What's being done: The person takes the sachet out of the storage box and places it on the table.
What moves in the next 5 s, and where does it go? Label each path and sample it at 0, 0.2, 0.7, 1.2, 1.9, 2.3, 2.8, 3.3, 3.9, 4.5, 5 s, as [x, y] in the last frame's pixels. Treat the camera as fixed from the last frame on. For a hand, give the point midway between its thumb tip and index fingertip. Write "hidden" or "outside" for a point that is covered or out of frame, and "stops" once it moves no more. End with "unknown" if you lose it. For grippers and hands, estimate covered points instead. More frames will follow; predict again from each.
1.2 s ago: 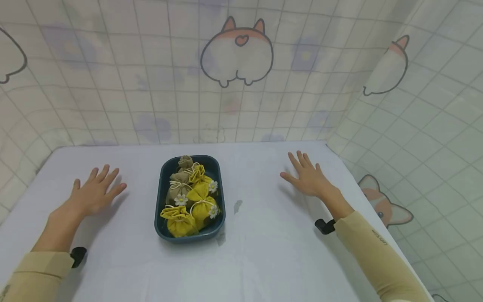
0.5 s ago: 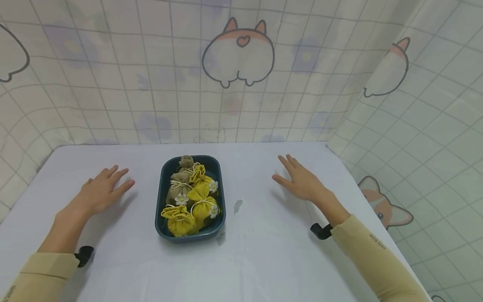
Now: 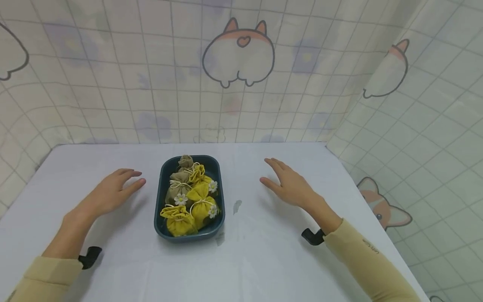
yellow drawstring sachet: [179, 222] [179, 222] [179, 222] [179, 222] [179, 222] [179, 222] [175, 223] [177, 224] [179, 219] [189, 211] [204, 197]
left hand: [147, 177] [154, 178] [165, 180] stops
right hand: [262, 168] [256, 169] [242, 176] [223, 189] [196, 206] [185, 212] [179, 215] [179, 214] [181, 208] [192, 198] [209, 184]

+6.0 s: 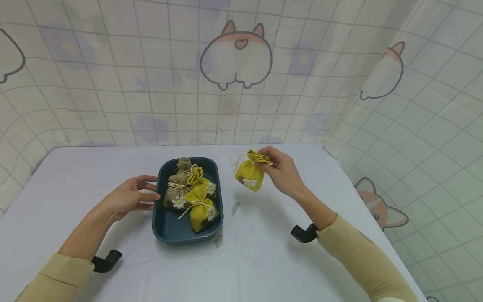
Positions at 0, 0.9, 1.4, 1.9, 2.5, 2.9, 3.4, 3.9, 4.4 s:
yellow drawstring sachet: [251, 172] [266, 169] stops
right hand: [255, 160] [269, 157] [269, 159] [270, 156] [262, 153] [244, 166] [223, 184] [209, 190] [201, 195]

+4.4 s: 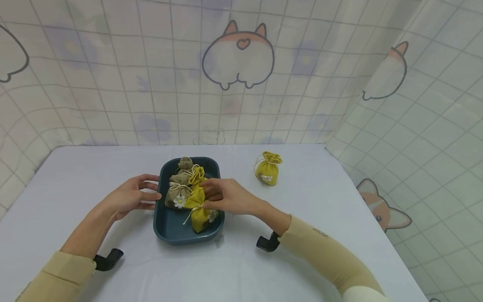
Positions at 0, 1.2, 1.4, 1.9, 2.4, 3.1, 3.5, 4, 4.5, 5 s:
yellow drawstring sachet: [199, 211] [200, 218] [200, 218] [199, 216] [204, 206] [220, 191] [238, 184] [256, 181] [266, 183] [267, 184]
right hand: [202, 195] [199, 206] [200, 204] [201, 201] [210, 190] [227, 177] [243, 172] [261, 170] [270, 171] [270, 172]

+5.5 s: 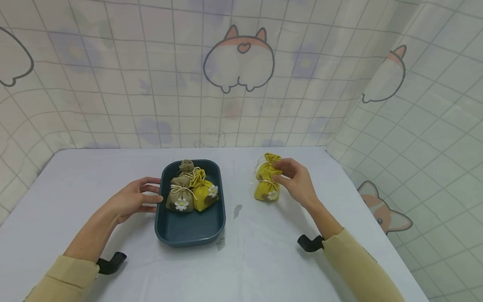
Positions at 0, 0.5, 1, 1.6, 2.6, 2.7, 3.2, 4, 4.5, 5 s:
yellow drawstring sachet: [205, 191] [205, 191] [205, 191] [205, 191] [205, 191] [205, 191] [203, 193] [204, 194] [205, 187] [209, 181]
right hand: [272, 170] [262, 168] [244, 169] [219, 177] [202, 177] [201, 177] [199, 182] [200, 184] [204, 175] [209, 168]

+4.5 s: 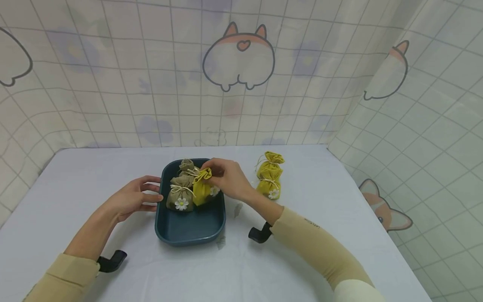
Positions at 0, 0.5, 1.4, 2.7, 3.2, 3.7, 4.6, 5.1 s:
yellow drawstring sachet: [204, 188] [208, 181] [227, 169] [248, 171] stops
right hand: [203, 175] [209, 168] [229, 157] [250, 160] [250, 163] [248, 157] [215, 171] [198, 178]

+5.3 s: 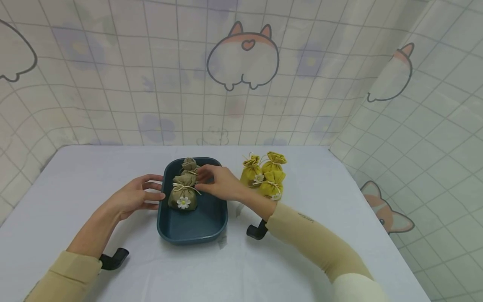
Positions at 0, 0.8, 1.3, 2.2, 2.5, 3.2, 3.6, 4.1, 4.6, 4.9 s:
brown burlap sachet: [183, 193] [182, 193] [182, 194] [187, 193] [191, 190] [206, 185] [220, 181] [236, 179] [245, 181] [247, 186]
right hand: [197, 179] [186, 182] [184, 184] [187, 182] [190, 179] [206, 175] [221, 171] [237, 170] [246, 172] [246, 176]

